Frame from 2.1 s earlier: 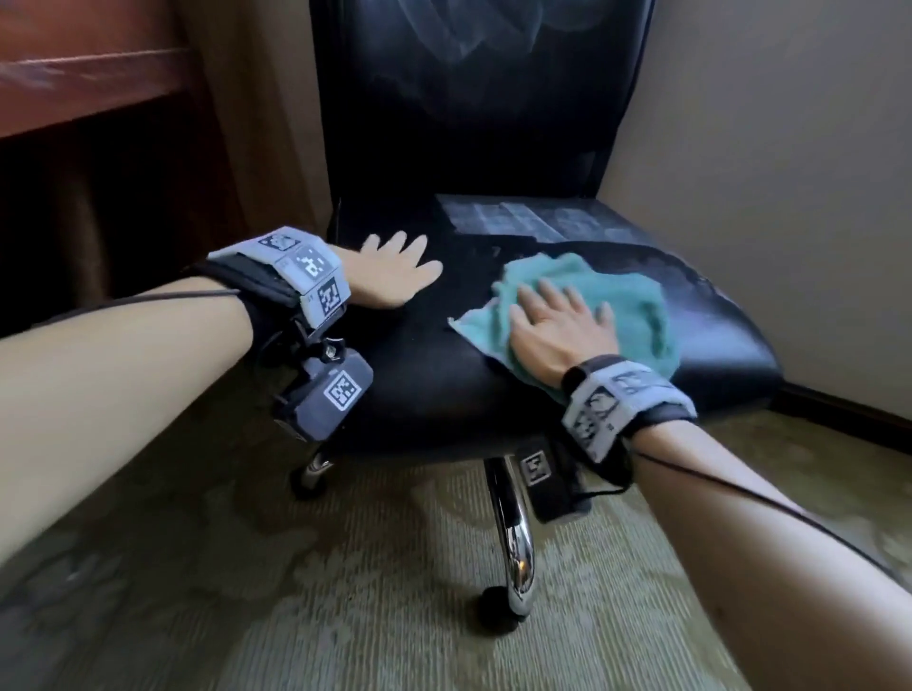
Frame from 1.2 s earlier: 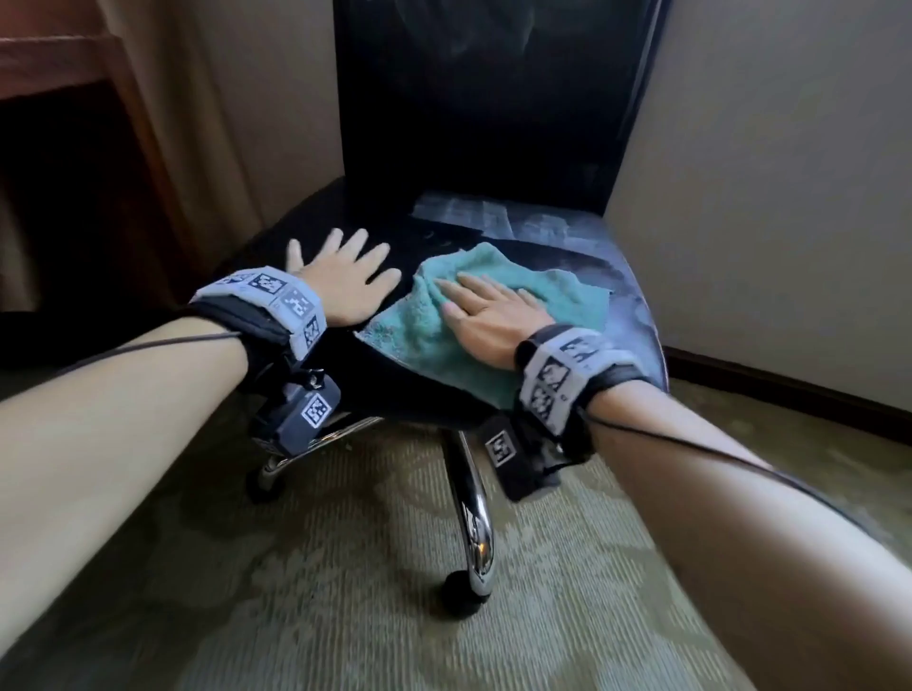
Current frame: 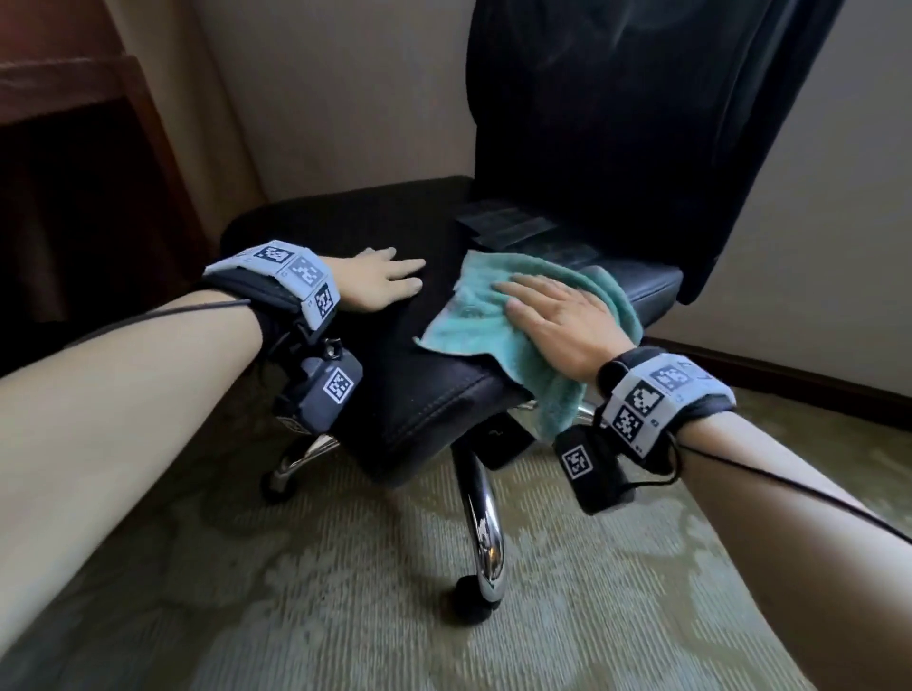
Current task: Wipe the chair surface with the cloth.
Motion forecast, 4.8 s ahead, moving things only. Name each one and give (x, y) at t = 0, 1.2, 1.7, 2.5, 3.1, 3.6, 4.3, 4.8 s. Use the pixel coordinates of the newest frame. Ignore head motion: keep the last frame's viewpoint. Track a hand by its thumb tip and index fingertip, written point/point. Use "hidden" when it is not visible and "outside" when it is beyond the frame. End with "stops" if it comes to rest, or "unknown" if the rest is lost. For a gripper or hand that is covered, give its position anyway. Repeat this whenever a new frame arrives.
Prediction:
teal cleaning cloth: (534, 321) (552, 315) (584, 311) (551, 264) (548, 254) (490, 227) (532, 219) (507, 200)
left hand: (419, 286)/(416, 263) (373, 280)/(377, 260) (387, 268)/(384, 257) (429, 253)/(403, 229) (408, 226)/(380, 199) (366, 182)/(364, 173) (366, 206)/(359, 191) (364, 203)/(357, 195)
right hand: (509, 300)/(493, 282) (534, 296)/(521, 285) (543, 289)/(548, 266) (500, 253)/(523, 241) (523, 241)/(545, 233) (465, 226)/(477, 214) (508, 210)/(539, 208) (476, 199)/(516, 190)

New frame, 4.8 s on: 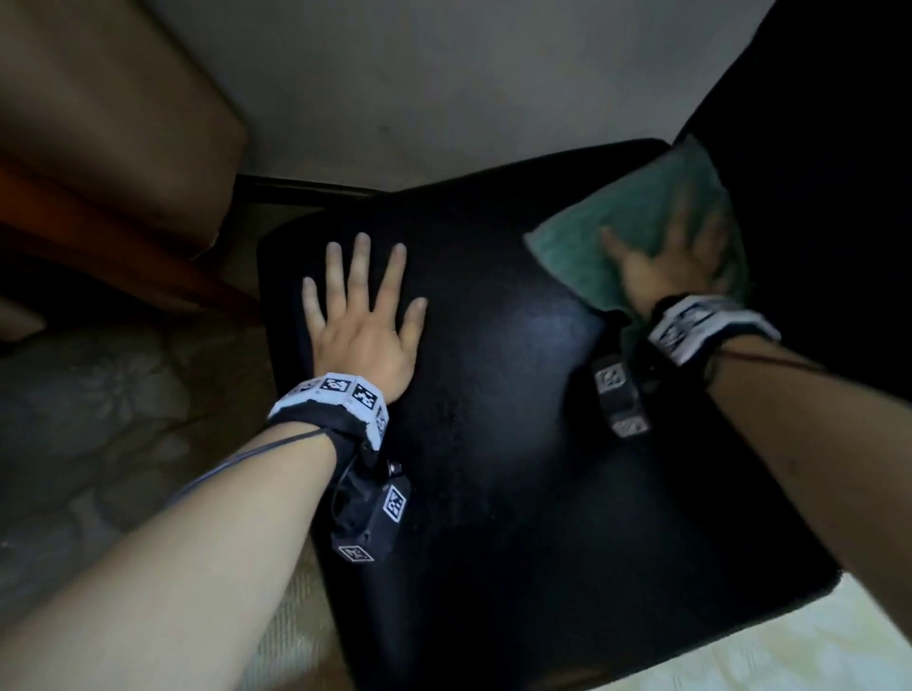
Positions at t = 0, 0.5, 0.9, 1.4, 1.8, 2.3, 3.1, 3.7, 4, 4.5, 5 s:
teal cleaning cloth: (648, 235) (518, 228) (505, 238) (595, 215) (589, 225) (518, 238) (362, 288) (364, 305) (374, 289) (431, 370) (495, 384)
left hand: (417, 301)/(395, 249) (409, 319)/(381, 269) (420, 301)/(398, 247) (433, 278)/(417, 223) (421, 287)/(366, 226) (411, 306)/(323, 242) (427, 282)/(393, 226) (454, 297)/(425, 238) (459, 280)/(418, 220) (544, 415)/(531, 336) (590, 462)/(587, 375)
right hand: (594, 236)/(667, 193) (474, 235)/(502, 173) (412, 255)/(425, 199) (504, 208)/(541, 172) (540, 210)/(593, 167) (451, 235)/(486, 180) (524, 261)/(545, 214) (491, 290)/(516, 221) (497, 302)/(530, 234) (521, 299)/(549, 237) (554, 292)/(572, 248)

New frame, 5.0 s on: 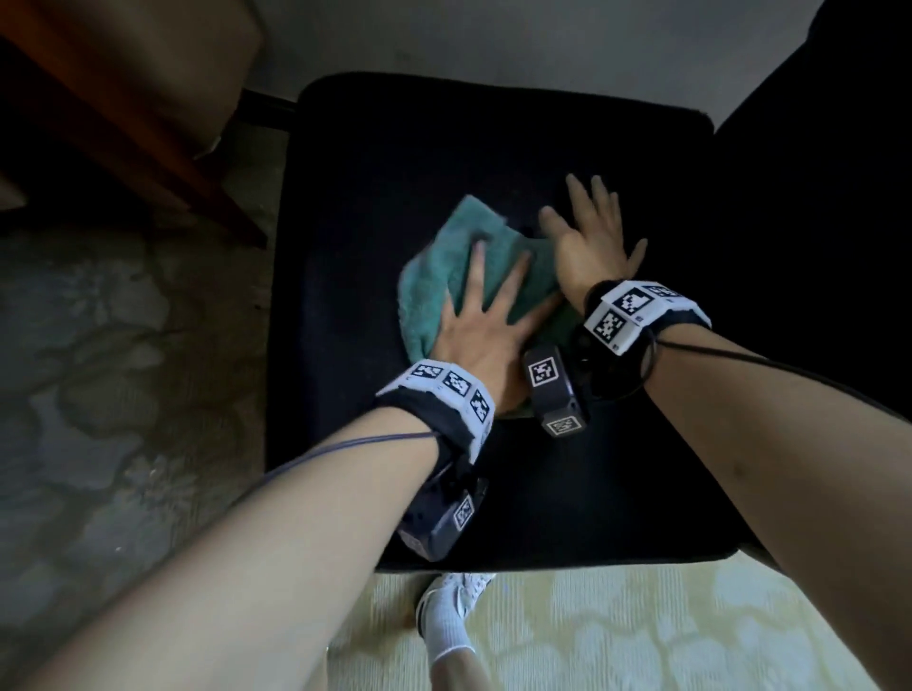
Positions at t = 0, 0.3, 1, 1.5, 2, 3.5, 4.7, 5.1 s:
teal cleaning cloth: (477, 292) (463, 276) (564, 235) (643, 278) (658, 301) (457, 402) (484, 260) (310, 310)
left hand: (558, 374)/(566, 293) (362, 224)/(366, 175) (418, 211)/(395, 147) (463, 218)/(457, 149) (517, 264)/(521, 201) (356, 338)/(362, 280) (316, 285)/(301, 234) (252, 225)/(255, 180)
right hand: (546, 210)/(569, 174) (449, 215)/(472, 160) (541, 201)/(584, 169) (661, 249)/(705, 231) (641, 282)/(686, 260) (423, 410)/(452, 336) (450, 233)/(493, 187) (311, 243)/(282, 200)

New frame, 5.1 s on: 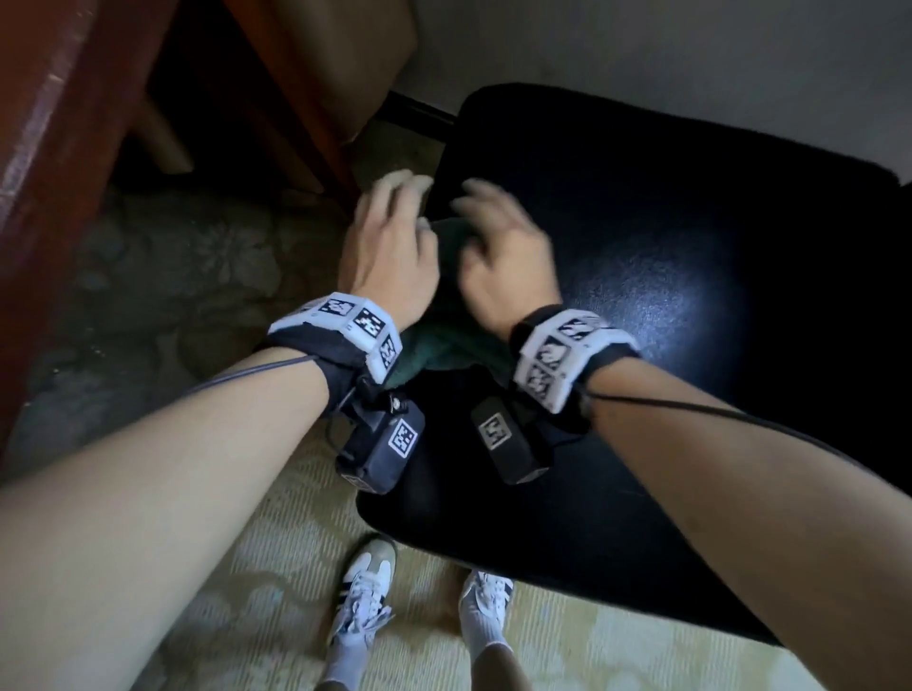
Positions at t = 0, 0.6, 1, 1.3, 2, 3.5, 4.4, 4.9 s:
teal cleaning cloth: (449, 306) (471, 308) (464, 325) (502, 439) (598, 585) hidden hidden hidden
left hand: (419, 221)/(425, 179) (535, 307)/(507, 236) (530, 317)/(506, 250) (574, 537)/(610, 475) (705, 640)/(652, 603) unknown
right hand: (468, 245)/(444, 201) (559, 242)/(568, 190) (664, 338)/(697, 290) (659, 433)/(704, 389) (711, 552)/(721, 507) unknown

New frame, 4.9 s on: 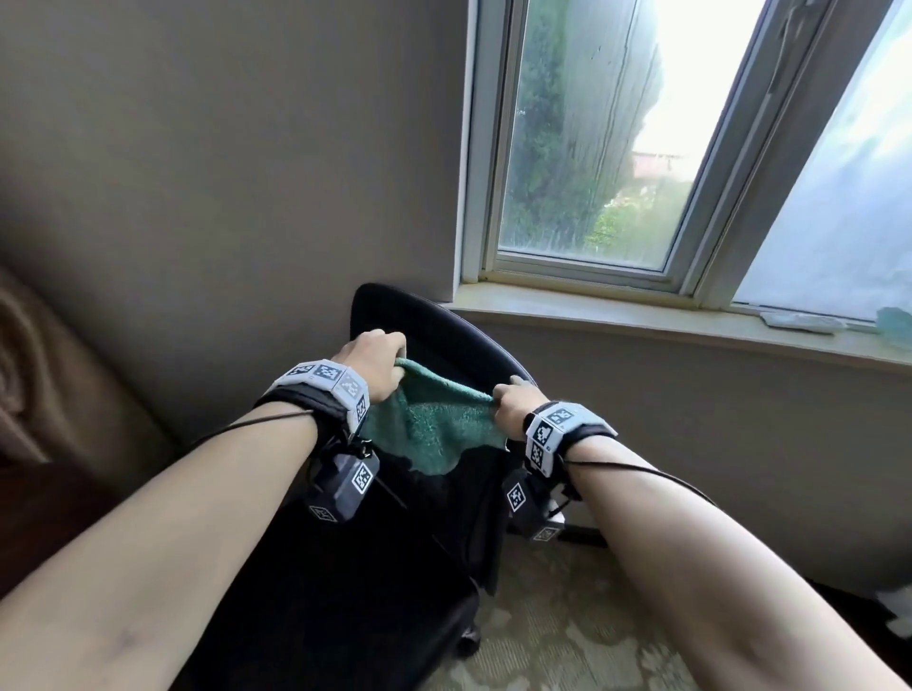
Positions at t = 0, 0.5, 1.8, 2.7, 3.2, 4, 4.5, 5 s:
teal cleaning cloth: (435, 416) (371, 391) (296, 318) (299, 320) (252, 321) (279, 324) (302, 318) (364, 313)
black swivel office chair: (392, 527) (335, 500) (286, 419) (298, 417) (295, 419) (295, 419) (313, 431) (325, 445)
left hand: (396, 366)/(397, 364) (326, 352)/(332, 348) (246, 302)/(231, 285) (237, 278)/(251, 291) (212, 294)/(225, 301) (211, 289)/(218, 293) (200, 292)/(203, 307) (194, 292)/(194, 308)
right hand: (495, 406)/(494, 401) (432, 356)/(431, 357) (317, 300)/(336, 276) (297, 297)/(308, 281) (221, 313)/(228, 290) (266, 309)/(275, 281) (291, 287)/(305, 286) (354, 285)/(368, 280)

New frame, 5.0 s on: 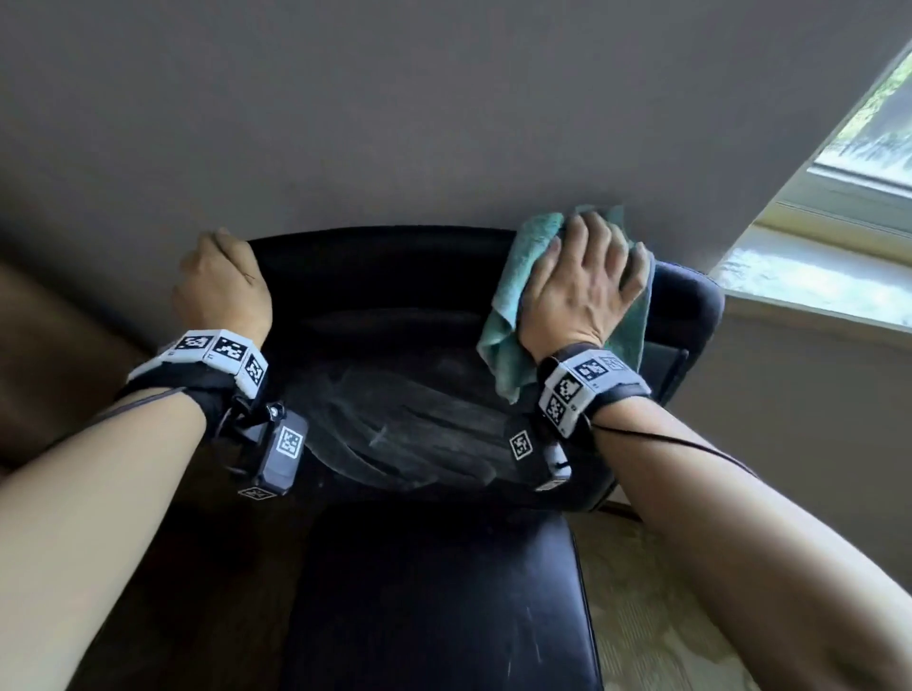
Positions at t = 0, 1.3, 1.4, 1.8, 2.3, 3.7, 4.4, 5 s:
teal cleaning cloth: (563, 299) (512, 330) (509, 332) (455, 379) (442, 365) (397, 384) (380, 405) (320, 397)

